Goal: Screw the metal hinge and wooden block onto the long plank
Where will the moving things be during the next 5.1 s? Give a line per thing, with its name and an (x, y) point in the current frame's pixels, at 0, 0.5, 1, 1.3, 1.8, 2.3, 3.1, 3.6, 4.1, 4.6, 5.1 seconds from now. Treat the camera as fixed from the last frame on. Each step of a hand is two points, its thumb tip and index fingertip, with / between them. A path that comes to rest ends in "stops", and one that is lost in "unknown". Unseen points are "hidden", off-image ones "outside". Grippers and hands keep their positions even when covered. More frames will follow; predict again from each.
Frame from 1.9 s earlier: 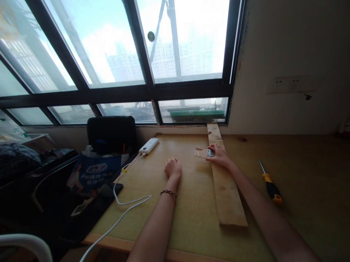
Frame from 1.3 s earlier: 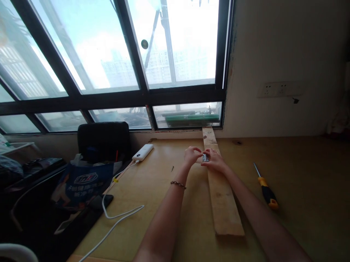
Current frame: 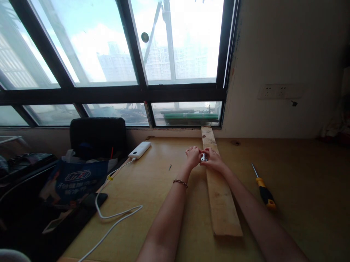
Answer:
small dark screw: hidden hidden hidden hidden hidden hidden (202, 151) (202, 152) (202, 150) (172, 159) hidden
left hand: (202, 154)/(202, 154) (203, 155)/(202, 154) (203, 154)/(202, 154) (202, 153)/(202, 153) (202, 156)/(202, 153) (203, 155)/(203, 153) (204, 153)/(200, 146) (203, 155)/(202, 147) (203, 152)/(202, 146) (175, 159)/(174, 154) (177, 166)/(176, 161)

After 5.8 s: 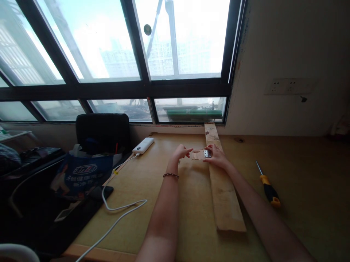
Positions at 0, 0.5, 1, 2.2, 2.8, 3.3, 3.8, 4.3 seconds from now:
small flat wooden block: (197, 155) (199, 154) (165, 154) (173, 162) (174, 162) (175, 162) (170, 162) (170, 162)
left hand: (194, 150)/(189, 156) (198, 149)/(193, 155) (158, 150)/(161, 155) (172, 160)/(169, 160) (174, 161)/(174, 160) (175, 161)/(175, 160) (189, 163)/(188, 165) (189, 167)/(190, 171)
right hand: (204, 161)/(206, 148) (204, 161)/(206, 148) (204, 162)/(206, 145) (204, 161)/(206, 147) (204, 161)/(206, 147) (204, 161)/(206, 147) (209, 151)/(211, 142) (272, 163)/(272, 164)

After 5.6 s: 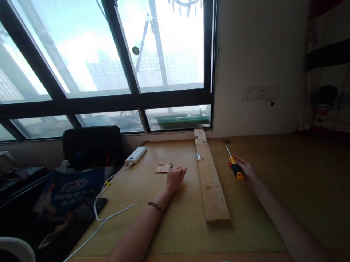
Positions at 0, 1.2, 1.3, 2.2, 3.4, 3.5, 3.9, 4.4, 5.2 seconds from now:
yellow and black screwdriver: (236, 167) (220, 131) (215, 130) (211, 136) (208, 135) (208, 135) (209, 135) (209, 135) (207, 137)
left hand: (186, 169)/(182, 176) (198, 154)/(200, 156) stops
right hand: (234, 161)/(233, 156) (218, 130)/(218, 137) (213, 130)/(213, 136) (208, 135)/(210, 142) (202, 138)/(207, 139) (202, 138)/(206, 137) (202, 138)/(207, 137) (204, 136)/(209, 137) (202, 138)/(206, 138)

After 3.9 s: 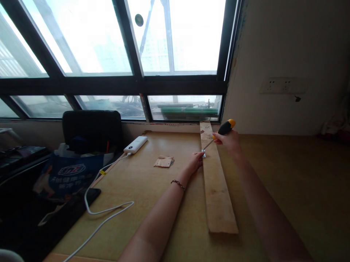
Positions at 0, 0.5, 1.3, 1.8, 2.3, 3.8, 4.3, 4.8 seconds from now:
yellow and black screwdriver: (221, 132) (223, 131) (219, 133) (216, 132) (220, 132) (220, 132) (227, 127) (247, 170)
right hand: (212, 134)/(217, 133) (214, 132)/(220, 133) (211, 134)/(216, 134) (208, 138)/(214, 132) (210, 135)/(218, 132) (211, 133)/(220, 130) (218, 130)/(226, 126) (251, 171)/(240, 166)

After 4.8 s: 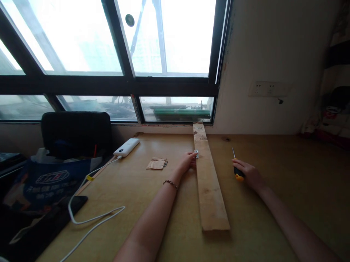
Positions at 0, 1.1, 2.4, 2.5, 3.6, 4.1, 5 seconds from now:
right hand: (241, 169)/(231, 165) (241, 173)/(231, 170) (242, 172)/(232, 167) (243, 172)/(232, 167) (197, 154)/(206, 145) (198, 154)/(209, 146) (198, 154)/(208, 147)

